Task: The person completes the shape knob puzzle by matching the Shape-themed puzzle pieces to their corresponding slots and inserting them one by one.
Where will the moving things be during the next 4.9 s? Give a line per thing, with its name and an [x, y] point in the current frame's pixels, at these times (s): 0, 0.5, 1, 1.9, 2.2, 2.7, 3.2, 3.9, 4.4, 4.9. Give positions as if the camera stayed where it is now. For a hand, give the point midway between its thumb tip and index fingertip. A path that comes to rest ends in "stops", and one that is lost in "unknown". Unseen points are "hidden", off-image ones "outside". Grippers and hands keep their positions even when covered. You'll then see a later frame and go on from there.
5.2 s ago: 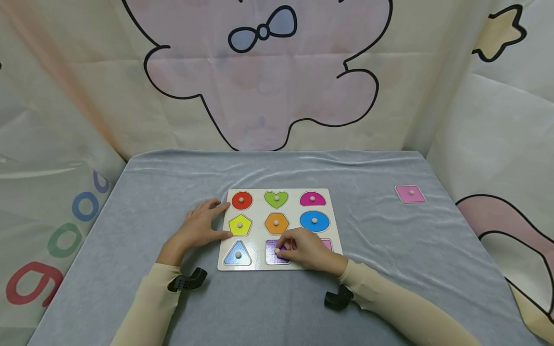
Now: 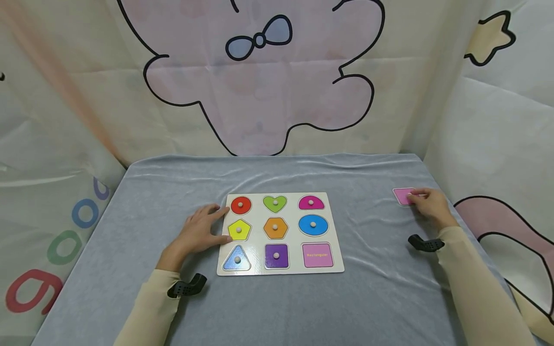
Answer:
pink rectangle puzzle piece: [408, 196] [407, 193] [402, 195] [394, 195] [389, 197] [379, 201] [371, 204] [357, 211] [350, 215] [342, 222]
right hand: [416, 195] [415, 193] [410, 195] [402, 194] [397, 197] [387, 201] [379, 204] [366, 211] [358, 216] [351, 224]

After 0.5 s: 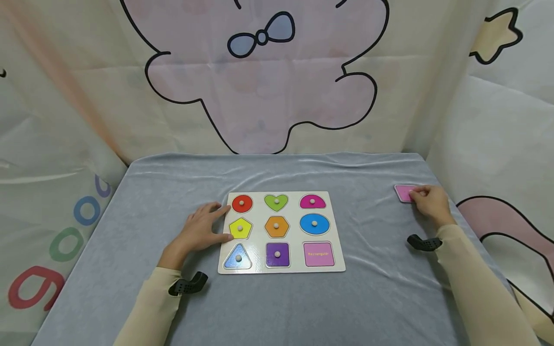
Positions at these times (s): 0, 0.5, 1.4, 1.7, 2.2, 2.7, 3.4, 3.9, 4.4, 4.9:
pink rectangle puzzle piece: [409, 193] [405, 195] [397, 195] [391, 197] [381, 201] [373, 203] [359, 210] [351, 214] [344, 222] [335, 230]
right hand: [418, 193] [412, 194] [405, 194] [400, 196] [389, 201] [381, 203] [368, 211] [360, 216] [352, 224] [343, 232]

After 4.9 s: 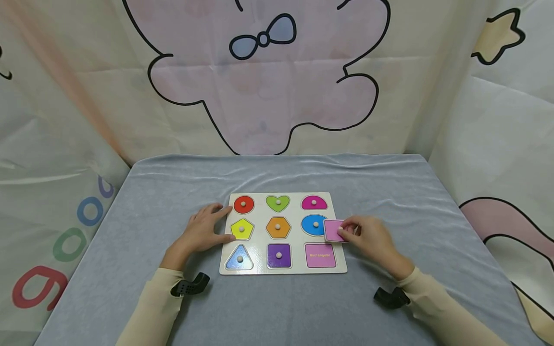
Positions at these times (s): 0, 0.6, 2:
pink rectangle puzzle piece: [337, 231] [328, 242] [320, 254]
right hand: [345, 233] [335, 244] [325, 258]

